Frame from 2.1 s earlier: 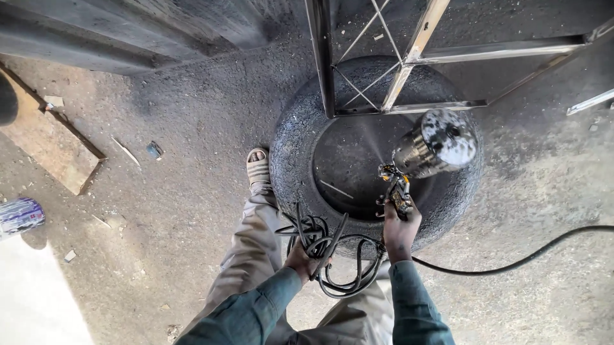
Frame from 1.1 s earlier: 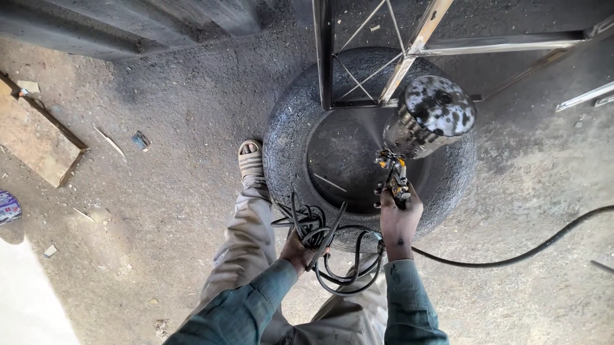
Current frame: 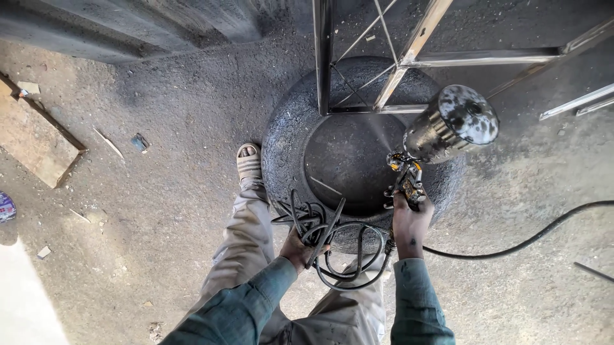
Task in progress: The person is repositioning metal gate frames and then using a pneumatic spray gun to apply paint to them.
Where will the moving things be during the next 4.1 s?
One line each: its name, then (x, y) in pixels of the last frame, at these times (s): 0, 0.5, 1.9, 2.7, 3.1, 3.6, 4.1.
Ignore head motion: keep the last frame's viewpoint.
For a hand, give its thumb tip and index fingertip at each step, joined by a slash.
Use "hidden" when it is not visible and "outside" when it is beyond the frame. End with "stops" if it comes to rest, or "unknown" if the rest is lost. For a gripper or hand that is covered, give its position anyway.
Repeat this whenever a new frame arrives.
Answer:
paint spray gun with metal cup: (427, 144) (441, 112) (470, 115) outside hidden hidden hidden
coiled black air hose: (324, 237) (319, 236) (293, 225) (303, 216) (310, 217) (304, 212) (311, 213)
left hand: (329, 246)/(316, 224) (324, 245)/(311, 227) (301, 234)/(284, 210) (313, 232)/(283, 198) (323, 233)/(294, 195) (326, 232)/(293, 195) (311, 232)/(290, 191)
right hand: (398, 200)/(417, 195) (395, 179)/(415, 178) (405, 193)/(433, 196) (523, 226)/(555, 234) unknown

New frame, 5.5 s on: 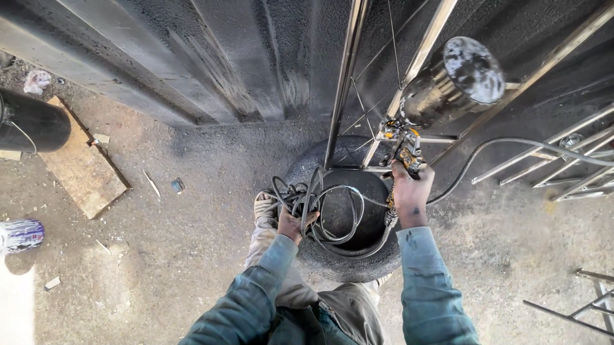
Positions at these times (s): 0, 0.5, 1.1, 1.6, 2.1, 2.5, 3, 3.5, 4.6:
paint spray gun with metal cup: (426, 105) (423, 120) (418, 131) (409, 148) (393, 160) (379, 168) (382, 170) (380, 174) (422, 180)
coiled black air hose: (313, 206) (315, 213) (313, 212) (316, 218) (310, 221) (310, 227) (309, 225) (316, 228) (334, 250)
left hand: (324, 217)/(305, 201) (319, 217)/(301, 204) (321, 212)/(304, 199) (322, 222)/(305, 205) (316, 223)/(304, 211) (314, 230)/(300, 217) (318, 230)/(306, 217) (320, 231)/(309, 220) (340, 249)/(332, 240)
right hand: (395, 168)/(401, 168) (394, 174)/(400, 175) (390, 179)/(394, 177) (384, 185)/(386, 185) (371, 195)/(373, 196) (362, 201)/(363, 200) (361, 201)/(365, 201) (363, 207)/(365, 206) (394, 208)/(405, 211)

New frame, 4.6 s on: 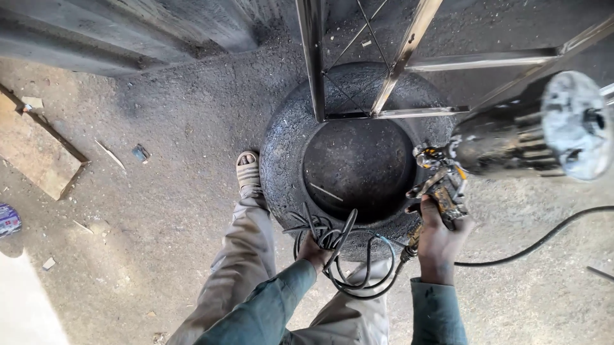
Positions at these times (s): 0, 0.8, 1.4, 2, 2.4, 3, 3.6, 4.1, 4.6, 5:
paint spray gun with metal cup: (485, 149) (457, 147) (502, 162) (340, 167) (322, 146) (322, 139) (308, 131) (314, 130) (315, 121) (314, 88)
coiled black air hose: (333, 244) (329, 248) (330, 247) (318, 239) (314, 238) (311, 242) (311, 236) (308, 239) (307, 240) (310, 228)
left hand: (341, 244)/(329, 230) (336, 255)/(326, 238) (333, 257)/(321, 238) (334, 256)/(320, 236) (327, 251)/(317, 234) (322, 256)/(311, 237) (323, 253)/(312, 234) (320, 254)/(312, 237) (323, 253)/(311, 235) (328, 245)/(313, 228)
right hand: (426, 203)/(446, 206) (415, 199)/(428, 201) (428, 201)/(442, 194) (357, 207)/(368, 181) (339, 195)/(354, 165) (337, 190)/(349, 166) (329, 179)/(343, 154) (331, 181)/(341, 158) (335, 183)/(350, 151) (338, 175)/(357, 129)

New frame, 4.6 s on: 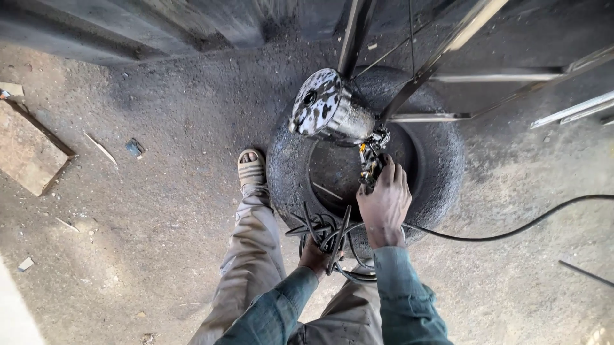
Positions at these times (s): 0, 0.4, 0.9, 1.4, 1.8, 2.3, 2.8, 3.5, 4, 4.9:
paint spray gun with metal cup: (353, 125) (376, 96) (365, 98) (421, 40) (396, 70) (415, 47) (537, 58) outside outside outside
coiled black air hose: (328, 238) (335, 227) (337, 226) (355, 227) (352, 226) (349, 226) (350, 228) (356, 238) (354, 237) (374, 241)
left hand: (345, 250)/(331, 233) (354, 243)/(337, 227) (350, 244)/(333, 220) (370, 245)/(353, 215) (370, 246)/(346, 215) (370, 250)/(347, 216) (363, 250)/(342, 222) (360, 254)/(337, 227) (353, 245)/(335, 223) (379, 253)/(356, 225)
right hand: (369, 185)/(387, 155) (391, 179)/(419, 138) (385, 184)/(415, 146) (435, 184)/(493, 127) (421, 184)/(466, 138) (432, 180)/(485, 129) (503, 189)/(541, 143) (565, 220)/outside (545, 237)/(578, 214) outside

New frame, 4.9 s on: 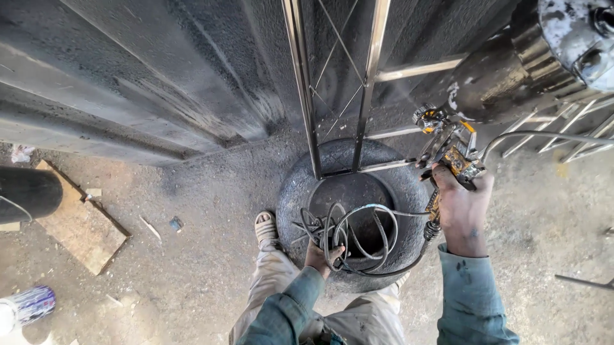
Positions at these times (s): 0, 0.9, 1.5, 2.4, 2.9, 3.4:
paint spray gun with metal cup: (485, 94) (463, 78) outside (285, 83) (295, 87) (295, 90)
coiled black air hose: (342, 238) (336, 206) (339, 198) (313, 215) (281, 204) (281, 200)
left hand: (346, 244)/(331, 231) (340, 217)/(321, 203) (349, 211)/(325, 191) (332, 233)/(319, 218) (288, 223)/(280, 205) (289, 225)/(281, 207)
right hand: (449, 166)/(458, 156) (428, 176)/(436, 160) (461, 143)/(468, 123) (295, 152)/(313, 116) (299, 158)/(316, 129) (297, 160)/(317, 128)

